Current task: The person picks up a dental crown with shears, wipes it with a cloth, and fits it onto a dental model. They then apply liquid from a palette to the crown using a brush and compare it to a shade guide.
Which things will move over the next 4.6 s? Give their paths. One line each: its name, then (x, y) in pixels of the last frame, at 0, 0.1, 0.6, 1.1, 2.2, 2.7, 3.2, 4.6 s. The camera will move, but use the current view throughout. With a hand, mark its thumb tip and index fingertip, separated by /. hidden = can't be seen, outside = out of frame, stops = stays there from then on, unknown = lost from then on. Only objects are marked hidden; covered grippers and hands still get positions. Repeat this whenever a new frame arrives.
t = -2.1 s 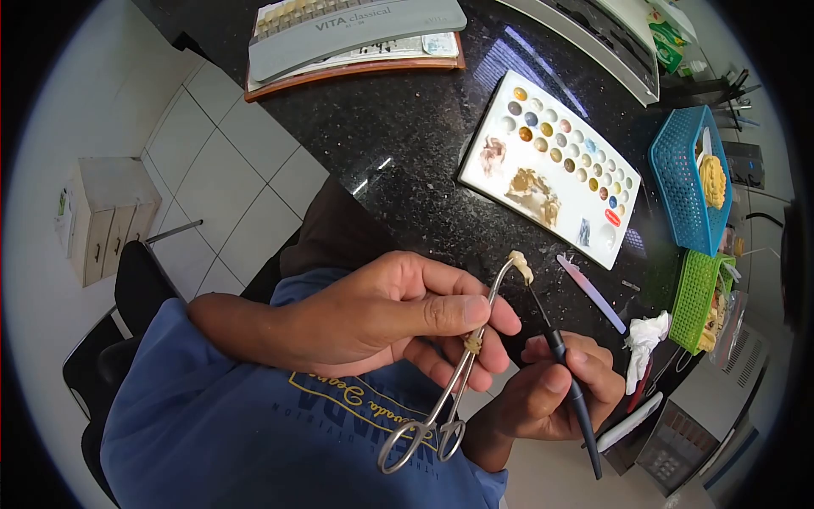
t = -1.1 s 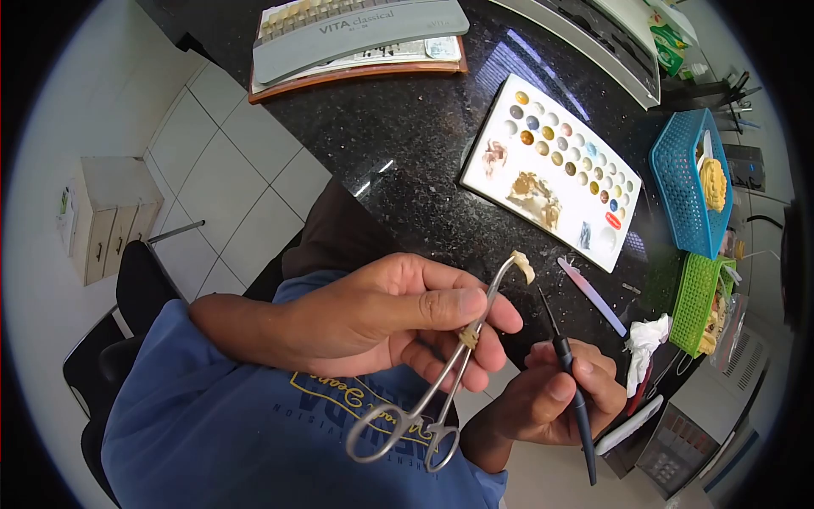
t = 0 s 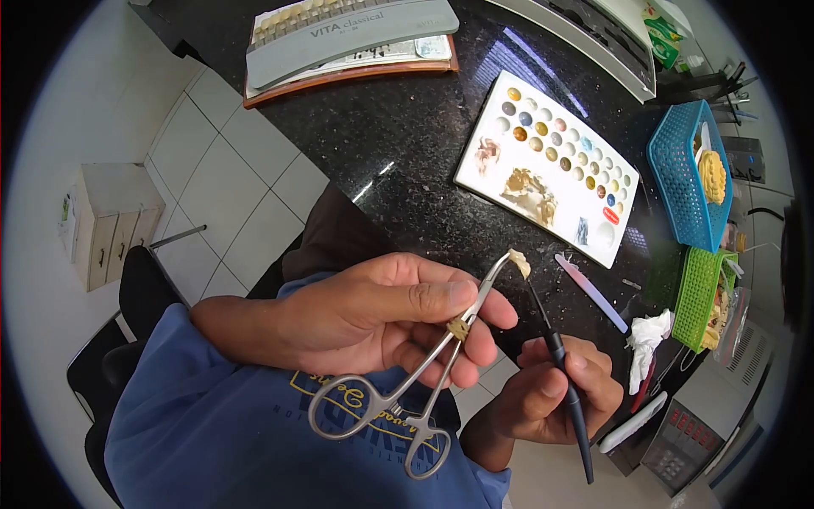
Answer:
curved steel locking forceps: (453, 336) (452, 335) (443, 344) (464, 353) (460, 347) (455, 351) (456, 352) hidden
ivory two-tooth dental crown: (520, 263) (520, 263) (520, 272) (511, 296) (513, 296) (511, 301) (511, 302) hidden
black fine-tipped brush: (568, 384) (568, 381) (570, 386) (669, 357) (659, 382) (581, 391) stops
left hand: (465, 270)/(495, 317) (465, 271)/(496, 316) (469, 285)/(489, 329) (476, 333)/(493, 332) (466, 327)/(486, 320) stops
right hand: (551, 381)/(575, 352) (550, 380)/(574, 354) (556, 390)/(580, 355) (651, 319)/(663, 312) (648, 354)/(657, 344) (569, 380)/(582, 363) (559, 380)/(579, 364) (555, 381)/(575, 365)

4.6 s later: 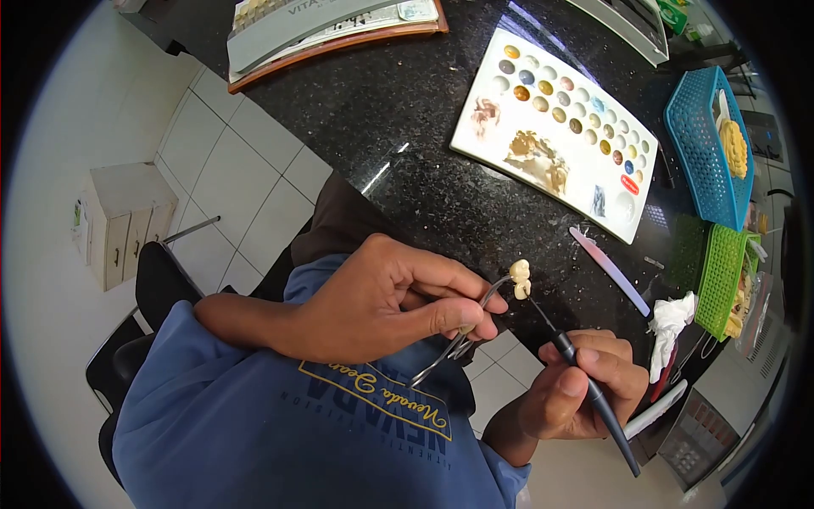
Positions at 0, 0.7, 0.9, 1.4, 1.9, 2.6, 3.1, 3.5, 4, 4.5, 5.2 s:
black fine-tipped brush: (590, 387) (591, 389) (591, 389) (598, 383) (590, 381) (586, 393) (681, 393) (681, 312) (610, 373) (596, 372) (595, 371)

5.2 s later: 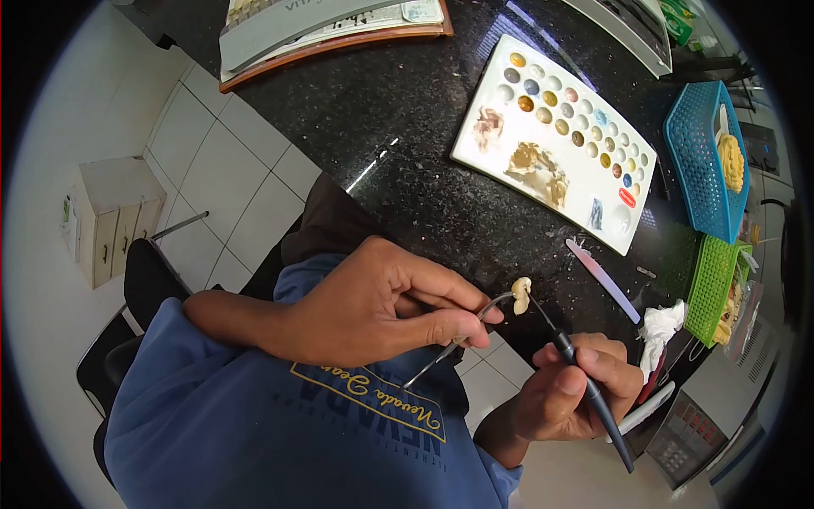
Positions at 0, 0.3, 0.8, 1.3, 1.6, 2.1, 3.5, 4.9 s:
black fine-tipped brush: (588, 383) (590, 381) (588, 382) (675, 377) (669, 323) (679, 334) (591, 383) (590, 387)
right hand: (567, 367)/(594, 350) (573, 373)/(591, 345) (570, 370)/(593, 348) (668, 335)/(675, 326) (645, 277)/(658, 269) (658, 284)/(667, 277) (576, 372)/(594, 353) (570, 371)/(594, 354)

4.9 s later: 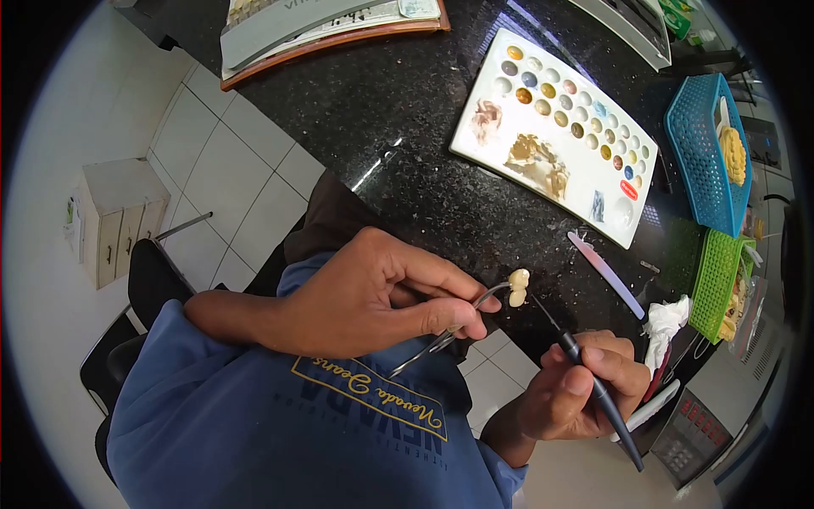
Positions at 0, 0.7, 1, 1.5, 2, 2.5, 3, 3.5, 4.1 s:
ivory two-tooth dental crown: (518, 286) (518, 287) (519, 287) (518, 287) (518, 287) (505, 288) (503, 286) (505, 284) (482, 285)
black fine-tipped brush: (594, 382) (589, 381) (595, 375) (591, 383) (594, 386) (591, 389) (586, 384) (579, 394) (566, 402)
left hand: (464, 317)/(483, 304) (465, 318)/(483, 303) (464, 318)/(483, 305) (464, 317)/(483, 304) (465, 320)/(483, 305) (460, 306)/(481, 311) (464, 307)/(480, 319) (467, 306)/(484, 318) (469, 304)/(472, 327)
right hand: (573, 365)/(598, 348) (565, 365)/(595, 345) (573, 363)/(596, 341) (565, 364)/(597, 346) (578, 375)/(595, 348) (568, 381)/(598, 358) (572, 385)/(589, 353) (551, 388)/(579, 359) (528, 399)/(574, 382)

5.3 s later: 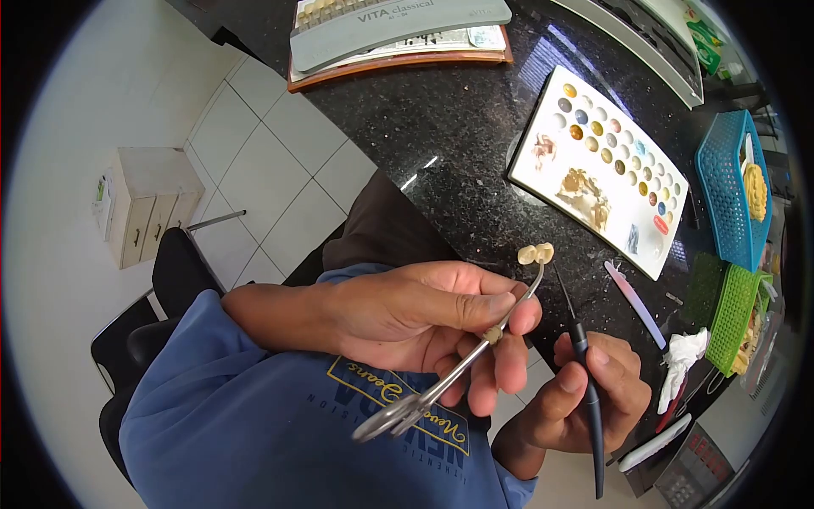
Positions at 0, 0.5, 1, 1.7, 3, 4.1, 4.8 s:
curved steel locking forceps: (487, 341) (491, 333) (488, 321) (491, 328) (483, 324) stops
black fine-tipped brush: (590, 382) (599, 373) (605, 375) (603, 370) (614, 369) (611, 369) (608, 377)
left hand: (513, 281)/(518, 316) (515, 274)/(520, 311) (505, 266)/(520, 313) (510, 273)/(517, 315) (507, 274)/(518, 318) (514, 274)/(517, 319) (513, 281)/(512, 320)
right hand: (552, 365)/(597, 353) (574, 354)/(606, 340) (589, 355)/(616, 342) (579, 346)/(605, 333) (597, 345)/(616, 337) (591, 344)/(615, 336) (581, 356)/(609, 344)

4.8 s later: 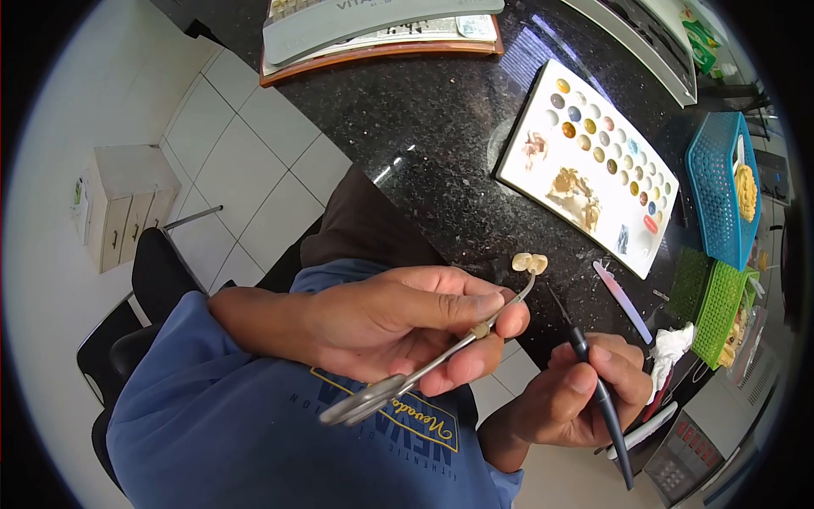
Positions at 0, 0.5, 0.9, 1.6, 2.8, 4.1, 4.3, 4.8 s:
curved steel locking forceps: (473, 336) (475, 338) (475, 338) (476, 339) (493, 380) (208, 125) (221, 125) (213, 110)
ivory two-tooth dental crown: (529, 263) (528, 264) (528, 264) (530, 267) (527, 335) (224, 61) (240, 52) (225, 37)
black fine-tipped brush: (599, 383) (592, 379) (591, 374) (597, 379) (733, 333) hidden hidden hidden
left hand: (502, 289)/(502, 330) (496, 288)/(503, 332) (491, 287)/(505, 333) (494, 290)/(507, 334) (510, 361)/(513, 366) (200, 86)/(235, 87) (211, 82)/(253, 78) (202, 68)/(247, 57)
right hand: (572, 362)/(600, 349) (565, 357)/(593, 342) (565, 351)/(593, 339) (576, 356)/(600, 342) (704, 355)/(733, 327) outside outside outside

